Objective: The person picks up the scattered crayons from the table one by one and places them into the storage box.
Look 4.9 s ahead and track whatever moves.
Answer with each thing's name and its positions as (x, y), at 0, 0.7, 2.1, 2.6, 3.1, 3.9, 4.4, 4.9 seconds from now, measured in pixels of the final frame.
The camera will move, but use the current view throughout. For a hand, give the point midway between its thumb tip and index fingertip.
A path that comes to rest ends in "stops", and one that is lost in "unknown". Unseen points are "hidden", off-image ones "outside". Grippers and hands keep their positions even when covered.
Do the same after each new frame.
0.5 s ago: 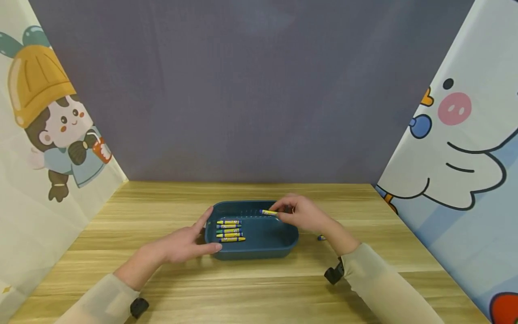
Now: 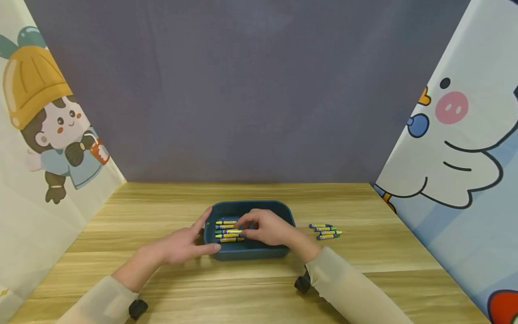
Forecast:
dark-tipped crayon in yellow wrapper: (236, 231) (232, 242) stops
teal crayon in yellow wrapper: (329, 237) (329, 237) (329, 237) (329, 237) (333, 241) (301, 219) (260, 218) (253, 223)
right hand: (241, 234) (238, 245) (310, 222) (331, 238) (334, 245) (301, 220) (261, 219) (253, 226)

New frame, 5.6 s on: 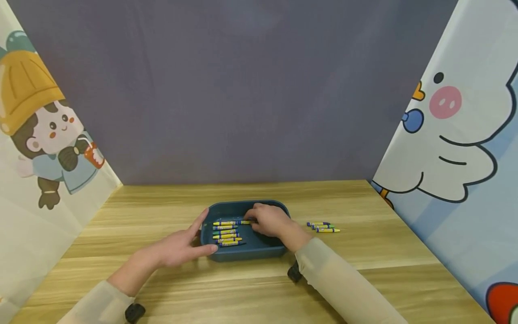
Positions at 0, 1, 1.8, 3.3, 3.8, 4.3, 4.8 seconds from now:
yellow crayon in yellow wrapper: (328, 230) hidden (325, 230) (290, 214) (256, 219) (250, 224) (250, 225)
right hand: (249, 224) (267, 205) (328, 231) (291, 216) (258, 221) (250, 225) (250, 227)

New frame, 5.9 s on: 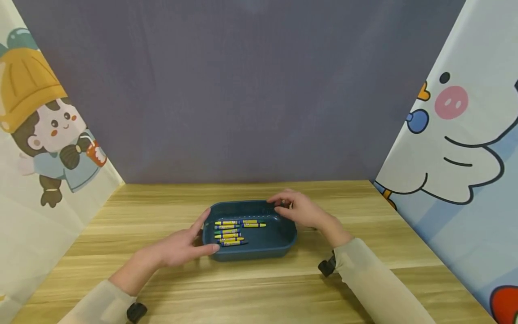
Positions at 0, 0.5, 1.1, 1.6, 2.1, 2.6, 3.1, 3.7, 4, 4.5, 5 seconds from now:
light green crayon in yellow wrapper: (326, 227) (326, 227) (327, 231) (326, 230) (296, 216) (261, 221) (253, 226) (253, 231) stops
right hand: (274, 207) (319, 221) (330, 235) (328, 232) (297, 219) (263, 223) (254, 229) (253, 231) (252, 228) (264, 207) (298, 208)

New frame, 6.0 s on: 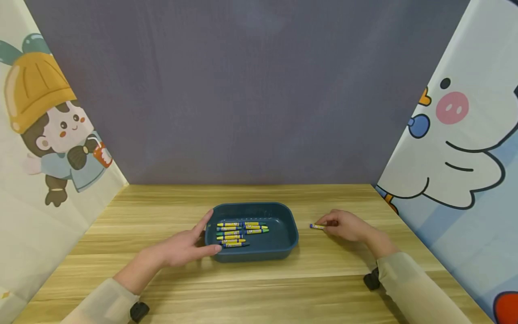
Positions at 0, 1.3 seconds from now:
blue crayon in yellow wrapper: (321, 227) (255, 225)
right hand: (323, 228) (257, 231)

